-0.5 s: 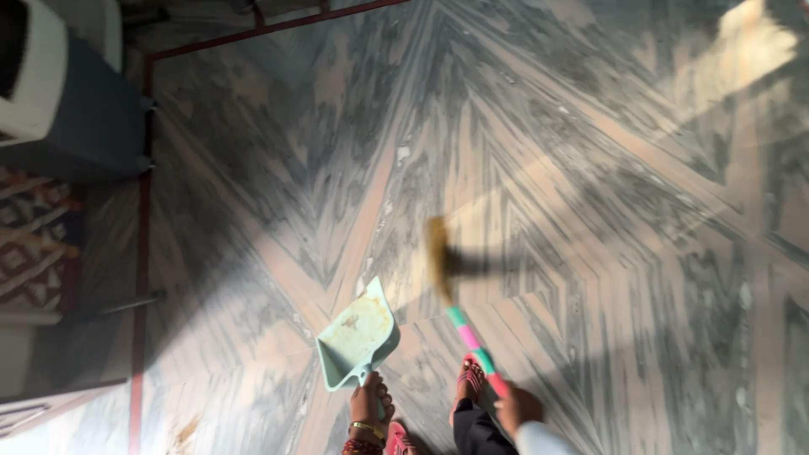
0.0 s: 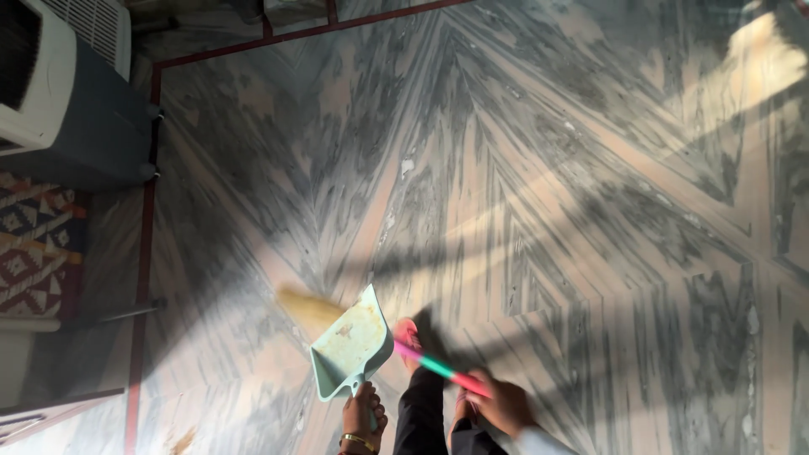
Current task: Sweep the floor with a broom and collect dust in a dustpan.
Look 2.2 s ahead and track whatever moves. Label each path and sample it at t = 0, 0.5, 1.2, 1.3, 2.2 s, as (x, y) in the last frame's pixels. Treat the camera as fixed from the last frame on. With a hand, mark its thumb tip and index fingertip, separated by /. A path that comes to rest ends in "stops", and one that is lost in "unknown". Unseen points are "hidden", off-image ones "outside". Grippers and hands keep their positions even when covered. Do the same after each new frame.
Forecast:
mint green plastic dustpan: (353, 345) (361, 279) (289, 258) (289, 264) (279, 210)
grass broom with pink and green handle: (399, 346) (609, 305) (338, 280) (332, 282) (477, 171)
left hand: (370, 383)/(372, 389) (378, 313)/(380, 321) (310, 286)/(314, 292) (307, 287)/(312, 293) (301, 229)/(305, 234)
right hand: (472, 398)/(475, 373) (593, 351)/(600, 354) (386, 300)/(384, 294) (374, 291)/(374, 281) (475, 216)/(486, 215)

